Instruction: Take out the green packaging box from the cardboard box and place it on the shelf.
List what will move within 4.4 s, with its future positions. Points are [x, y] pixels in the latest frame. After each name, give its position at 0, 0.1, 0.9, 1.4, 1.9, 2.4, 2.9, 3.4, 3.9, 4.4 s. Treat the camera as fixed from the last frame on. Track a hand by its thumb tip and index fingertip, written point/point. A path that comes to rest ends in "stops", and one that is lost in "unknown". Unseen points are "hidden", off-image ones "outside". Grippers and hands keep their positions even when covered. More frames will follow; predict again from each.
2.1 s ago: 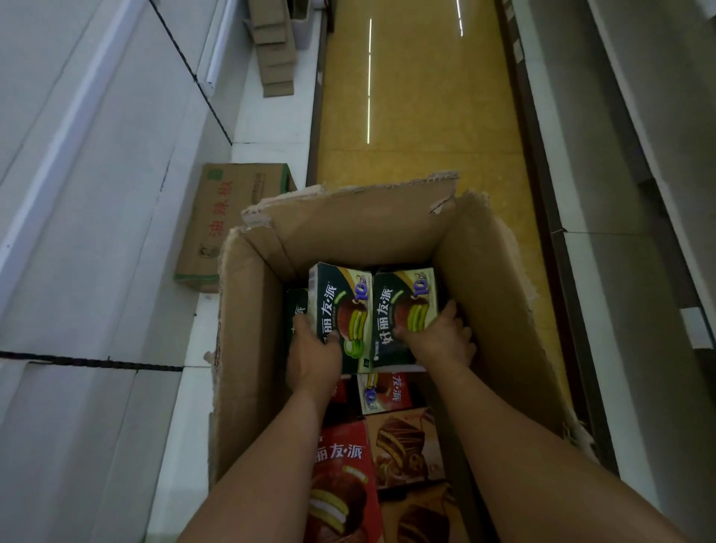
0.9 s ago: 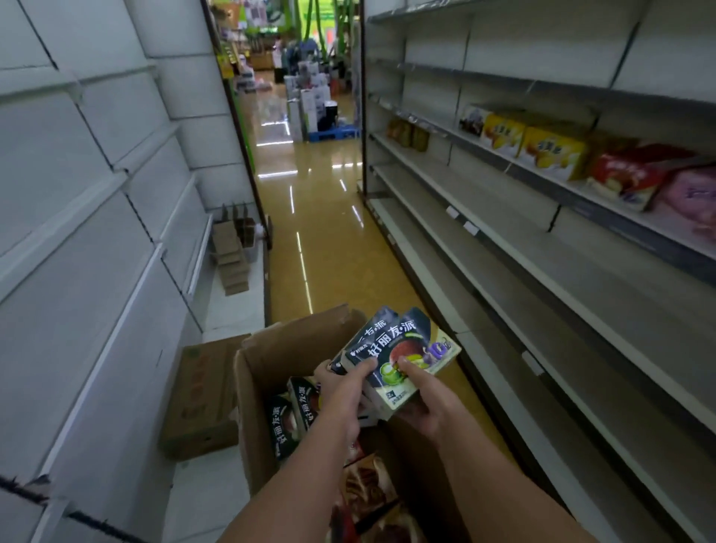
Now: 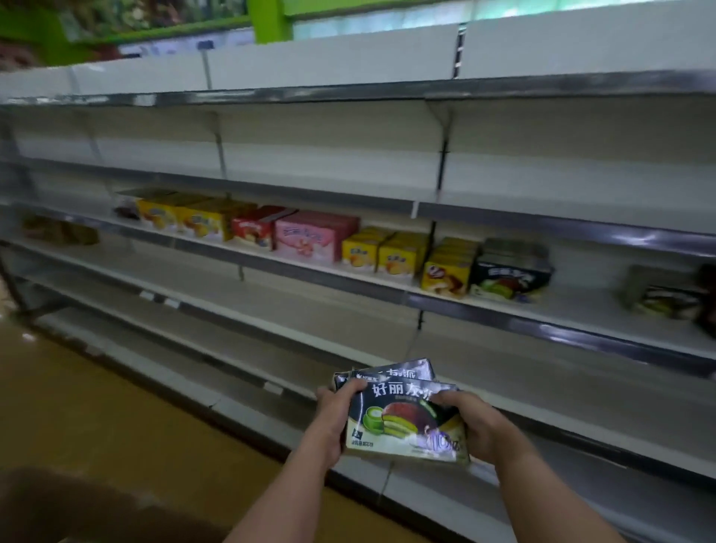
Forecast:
pair of green pie boxes: [403, 414] [448, 397] [612, 321] [632, 297] [627, 297] [611, 306] [595, 294] [597, 289] [598, 284] [590, 275]
left hand: [369, 386]/[348, 393] [414, 356]/[388, 364] [586, 310]/[549, 292] [603, 295]/[580, 275] [602, 300]/[566, 277] [568, 313]/[549, 291] [576, 303]/[554, 287] [577, 293]/[549, 298] [580, 291]/[573, 290] [575, 277]/[581, 278]
right hand: [430, 403]/[425, 410] [473, 394]/[466, 400] [634, 345]/[629, 330] [651, 311]/[665, 294] [641, 308]/[650, 294] [633, 332]/[638, 316] [622, 309]/[621, 310] [617, 304]/[628, 311] [600, 300]/[601, 300] [592, 289]/[588, 287]

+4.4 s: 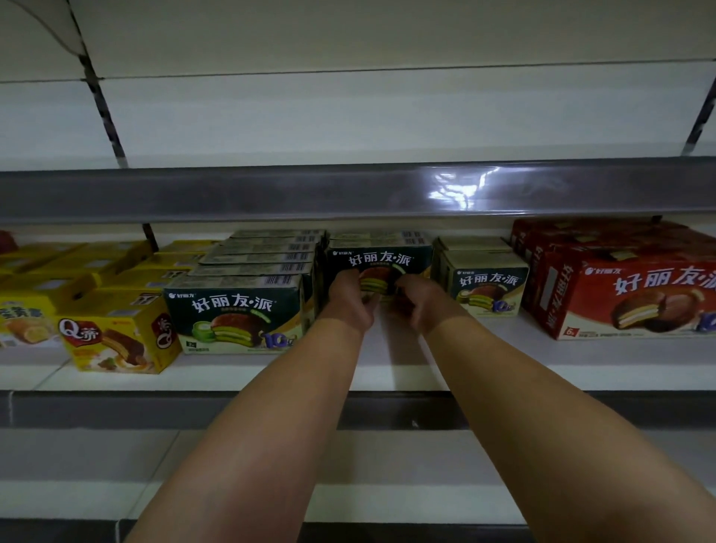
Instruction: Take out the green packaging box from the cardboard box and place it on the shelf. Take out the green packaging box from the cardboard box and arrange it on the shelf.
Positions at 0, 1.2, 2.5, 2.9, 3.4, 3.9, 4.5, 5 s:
left hand: [364, 274]/[369, 276] [326, 390]/[313, 373] unknown
right hand: [394, 286]/[387, 286] [412, 375]/[409, 365] unknown

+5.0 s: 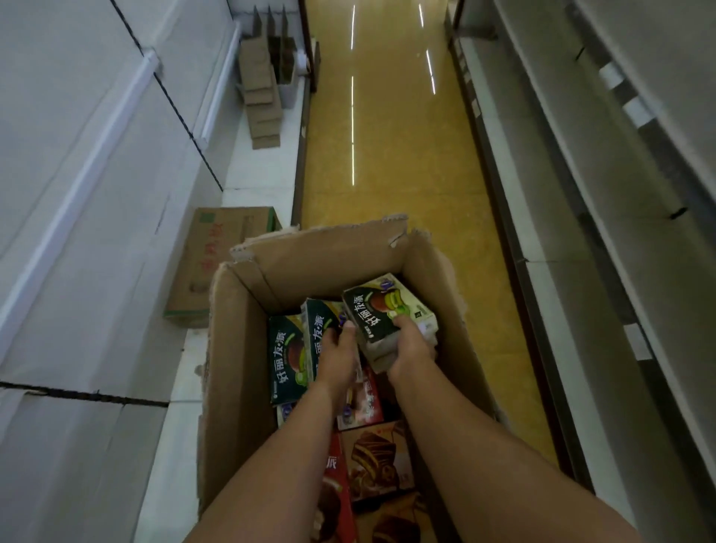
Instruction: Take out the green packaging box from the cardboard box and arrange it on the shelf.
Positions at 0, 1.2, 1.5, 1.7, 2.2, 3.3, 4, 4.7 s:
pair of green pie boxes: [388, 317] [494, 392] [603, 411] [649, 492] hidden hidden hidden hidden
left hand: [350, 319]/[344, 323] [450, 338]/[479, 382] [636, 444]/[480, 339] [646, 539]/[524, 397] unknown
right hand: [381, 315]/[397, 333] [542, 383]/[508, 384] [635, 428]/[603, 406] outside unknown

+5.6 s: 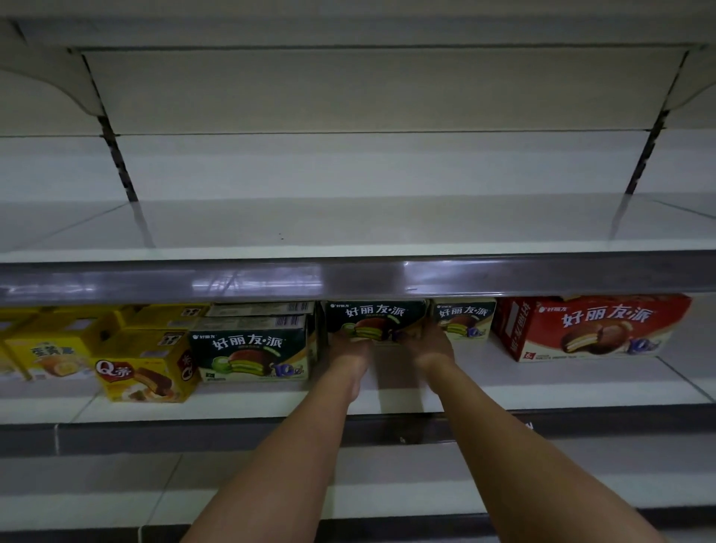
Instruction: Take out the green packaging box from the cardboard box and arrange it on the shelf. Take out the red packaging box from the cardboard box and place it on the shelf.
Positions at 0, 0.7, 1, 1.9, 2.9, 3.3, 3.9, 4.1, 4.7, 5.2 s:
left hand: [367, 341]/[351, 330] outside outside unknown
right hand: [402, 335]/[414, 324] [291, 508]/[291, 455] outside unknown

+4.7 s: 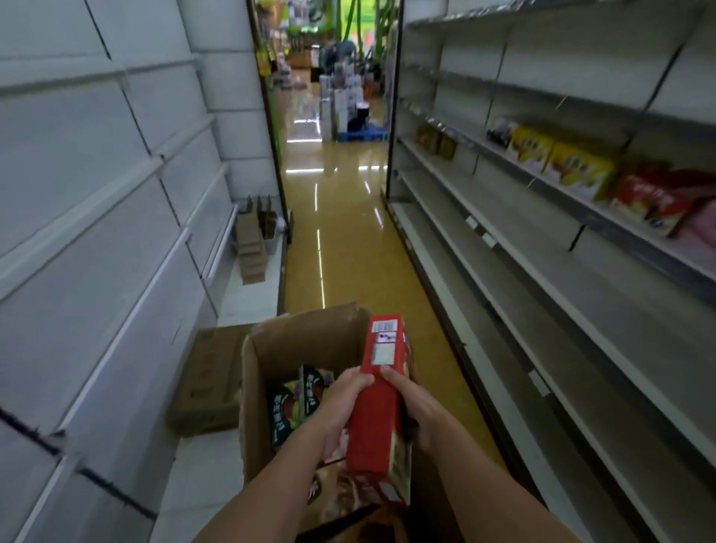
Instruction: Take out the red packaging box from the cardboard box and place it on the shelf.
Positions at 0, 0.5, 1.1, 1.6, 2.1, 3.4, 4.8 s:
large red pie box: [381, 409] [409, 406] outside hidden hidden hidden hidden
left hand: [373, 376]/[378, 375] [398, 367]/[392, 382] [640, 507]/[586, 463] outside unknown
right hand: [376, 368]/[385, 378] [427, 359]/[430, 380] [694, 497]/[693, 507] unknown

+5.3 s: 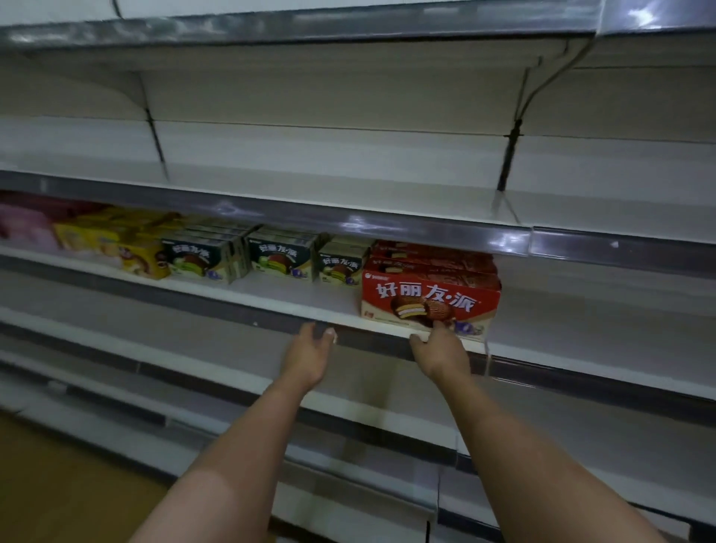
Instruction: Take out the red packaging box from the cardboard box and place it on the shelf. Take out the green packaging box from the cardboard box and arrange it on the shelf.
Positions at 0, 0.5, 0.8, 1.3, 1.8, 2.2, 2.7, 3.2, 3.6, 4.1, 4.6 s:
left hand: [328, 328]/[313, 324] [68, 456]/[52, 461] outside outside outside outside outside outside outside outside outside
right hand: [414, 332]/[428, 330] [214, 417]/[240, 407] [13, 492]/[69, 456] outside outside outside outside outside outside outside outside

